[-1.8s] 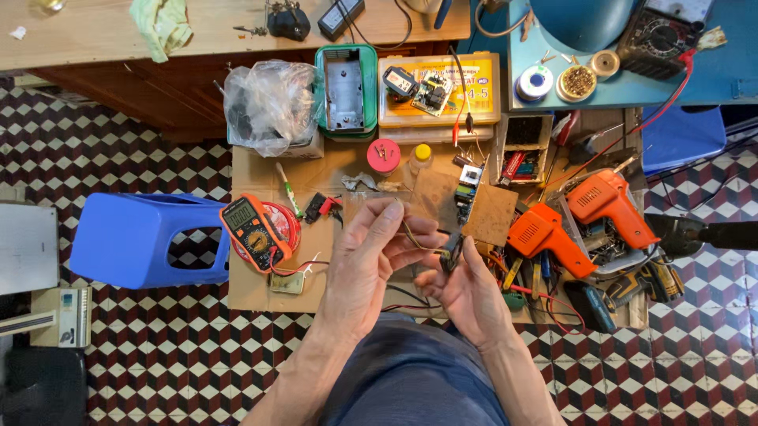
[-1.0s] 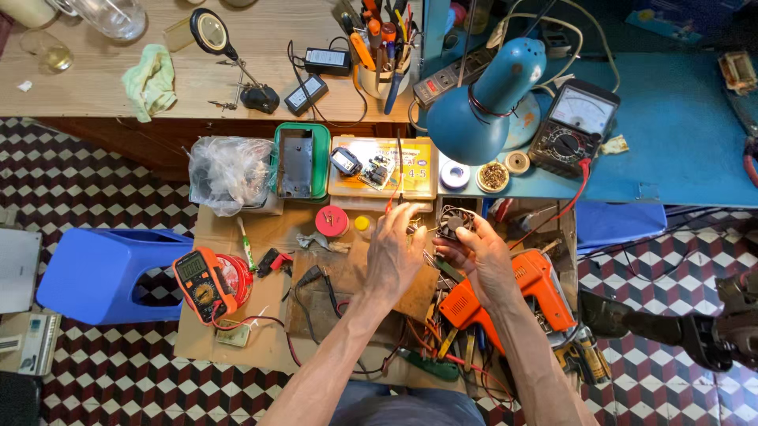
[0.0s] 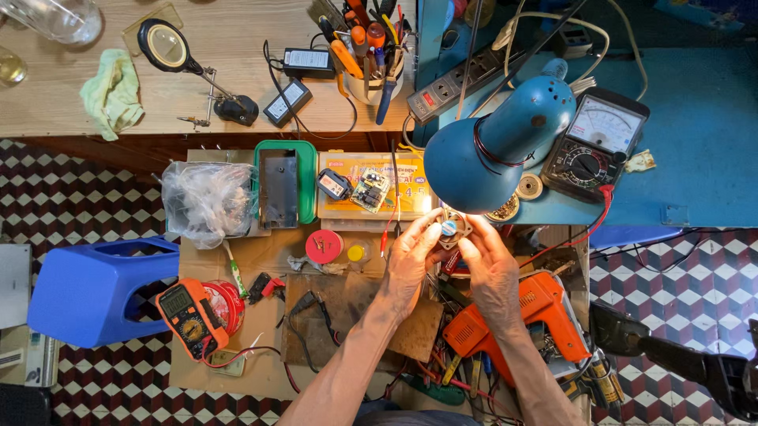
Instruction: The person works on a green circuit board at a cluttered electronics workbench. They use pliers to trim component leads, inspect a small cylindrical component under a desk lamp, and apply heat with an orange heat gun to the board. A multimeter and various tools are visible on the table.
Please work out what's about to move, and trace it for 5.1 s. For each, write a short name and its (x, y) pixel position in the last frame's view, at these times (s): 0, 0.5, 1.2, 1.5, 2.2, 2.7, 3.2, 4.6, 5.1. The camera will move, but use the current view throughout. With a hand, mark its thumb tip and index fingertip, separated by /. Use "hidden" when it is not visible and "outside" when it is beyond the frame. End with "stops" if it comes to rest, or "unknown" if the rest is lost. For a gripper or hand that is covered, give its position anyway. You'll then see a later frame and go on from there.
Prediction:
left hand: (435, 227)/(446, 211) (442, 227)/(442, 207) (439, 223)/(439, 205) (429, 219)/(421, 202) (436, 226)/(434, 200) (434, 233)/(430, 204) (438, 235)/(430, 204) (425, 220)/(437, 209) (420, 216)/(436, 209)
right hand: (465, 243)/(468, 216) (465, 225)/(462, 206) (461, 226)/(459, 209) (455, 236)/(453, 220) (466, 224)/(458, 221) (462, 230)/(456, 224) stops

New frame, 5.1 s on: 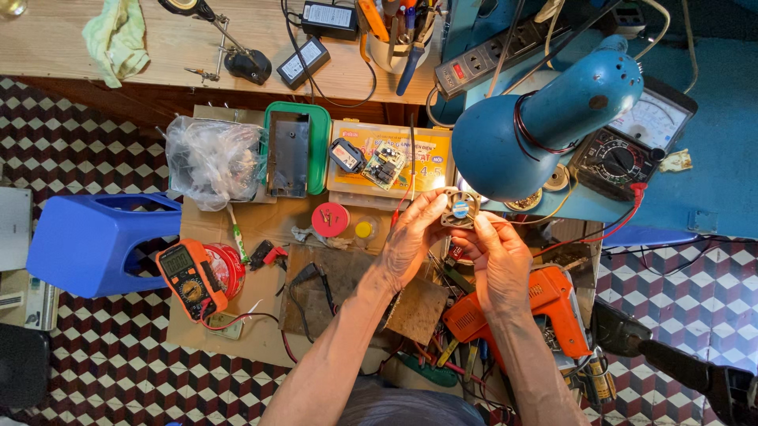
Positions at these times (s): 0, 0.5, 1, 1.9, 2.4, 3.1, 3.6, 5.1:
small black cooling fan: (461, 209) (459, 209) (458, 210) (451, 251) (379, 287) (297, 294) (296, 283) (263, 208)
left hand: (439, 199)/(455, 192) (441, 200)/(447, 187) (436, 204)/(435, 187) (451, 286)/(436, 239) (342, 324)/(378, 305) (245, 320)/(284, 320) (276, 317)/(281, 292) (399, 320)/(380, 265)
right hand: (484, 221)/(475, 214) (484, 220)/(477, 212) (482, 219)/(475, 213) (483, 269)/(474, 255) (398, 362)/(394, 314) (318, 372)/(321, 346) (260, 345)/(286, 301) (354, 385)/(373, 365)

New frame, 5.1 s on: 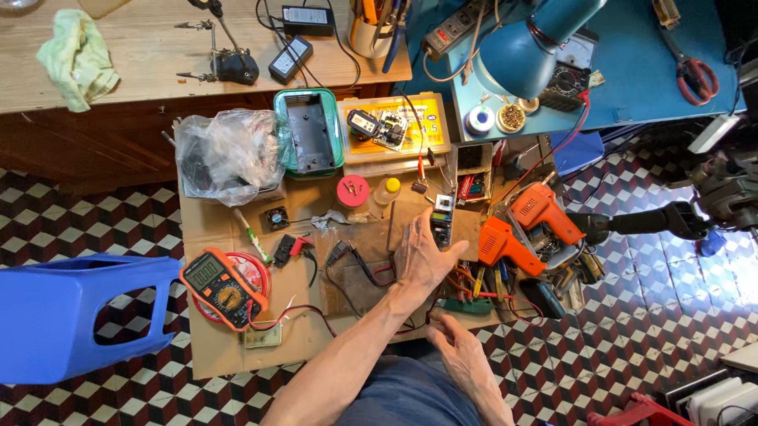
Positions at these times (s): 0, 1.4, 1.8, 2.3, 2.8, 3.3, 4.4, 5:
green and white circuit board: (442, 220) (442, 220) (442, 220) (442, 220) (442, 220) (443, 220) (475, 226) (484, 224)
lead with red and black alligator clips: (425, 161) (430, 162) (430, 164) (431, 159) (423, 158) (429, 104) hidden hidden
left hand: (461, 241)/(428, 207) (427, 170)/(420, 174) (429, 172)/(426, 176) (427, 168)/(426, 175) (426, 164)/(419, 160) (415, 162)/(396, 156) (474, 253)/(451, 214) (452, 245)/(446, 232)
right hand: (430, 330)/(433, 315) (427, 171)/(429, 180) (433, 166)/(436, 178) (442, 157)/(441, 173) (461, 169)/(462, 161) (450, 226)/(459, 201) (487, 210)/(472, 211) (505, 214)/(486, 211)

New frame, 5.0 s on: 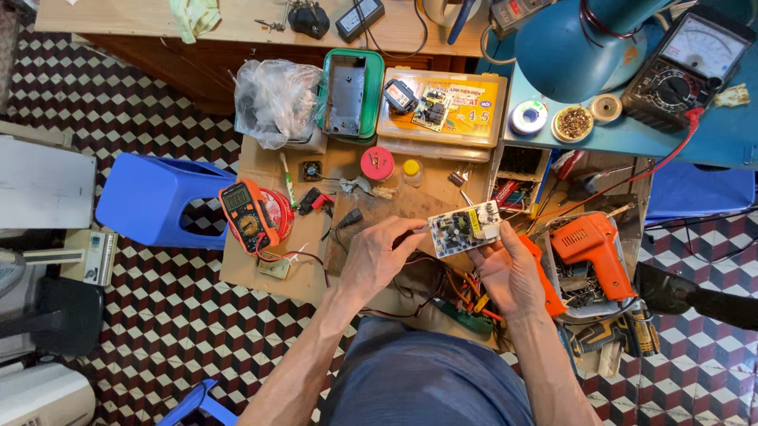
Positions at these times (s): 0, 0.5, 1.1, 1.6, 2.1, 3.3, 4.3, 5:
green and white circuit board: (464, 228) (484, 223) (457, 222) (477, 213) (431, 213) (445, 220) (454, 223) (472, 222)
left hand: (419, 238)/(421, 224) (438, 226)/(435, 216) (427, 218)/(430, 198) (471, 208)/(472, 189) (428, 196)/(446, 187) (429, 202)/(453, 200) (425, 195)/(447, 195) (438, 208)/(448, 199)
right hand: (507, 226)/(491, 217) (525, 226)/(514, 213) (491, 222)/(484, 211) (487, 221)/(485, 206) (470, 224)/(473, 205) (428, 261)/(464, 215) (462, 253)/(457, 225) (495, 239)/(461, 225)

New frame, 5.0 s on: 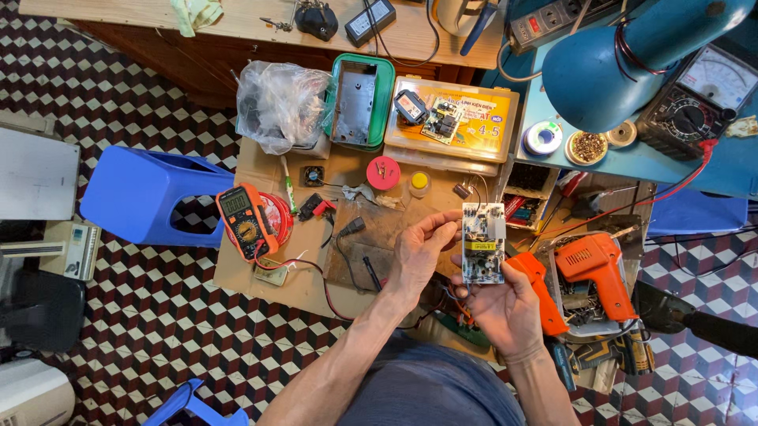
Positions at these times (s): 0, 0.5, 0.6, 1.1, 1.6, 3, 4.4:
green and white circuit board: (483, 243) (478, 246) (480, 248) (448, 255) (439, 263) (441, 256) (439, 255)
large orange soldering gun: (593, 264) (593, 264) (593, 264) (593, 264) (593, 264) (673, 296) (542, 281)
left hand: (451, 228)/(460, 218) (448, 227)/(455, 220) (449, 228)/(452, 223) (428, 226)/(437, 224) (430, 231)/(438, 230) (432, 225)/(441, 226) (429, 223)/(437, 221)
right hand: (507, 262)/(472, 246) (504, 266)/(468, 250) (504, 268)/(470, 255) (452, 296)/(457, 256) (545, 317)/(563, 304) (603, 265)/(608, 263) (495, 279)/(505, 274)

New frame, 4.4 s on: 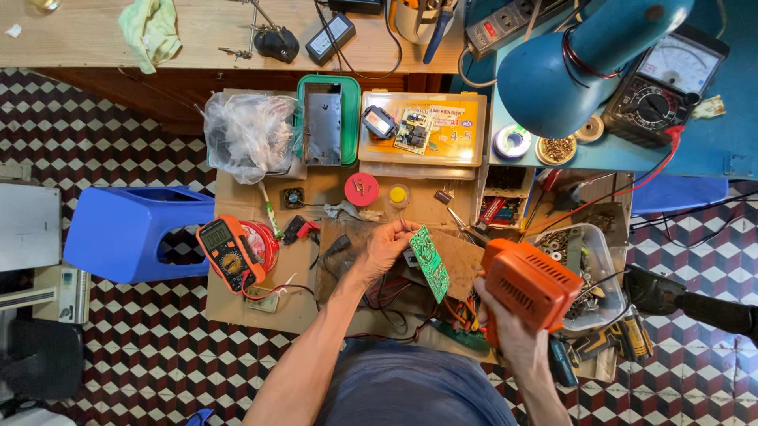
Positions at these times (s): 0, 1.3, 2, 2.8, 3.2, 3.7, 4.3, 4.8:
large orange soldering gun: (527, 285) (496, 289) (488, 292) stops
right hand: (483, 285)/(493, 277) (454, 293)/(455, 294) (445, 294)/(448, 291) (445, 294)/(452, 286) (446, 293)/(452, 286) (446, 293)/(451, 286) (443, 294)/(449, 286) (445, 293)/(453, 282)

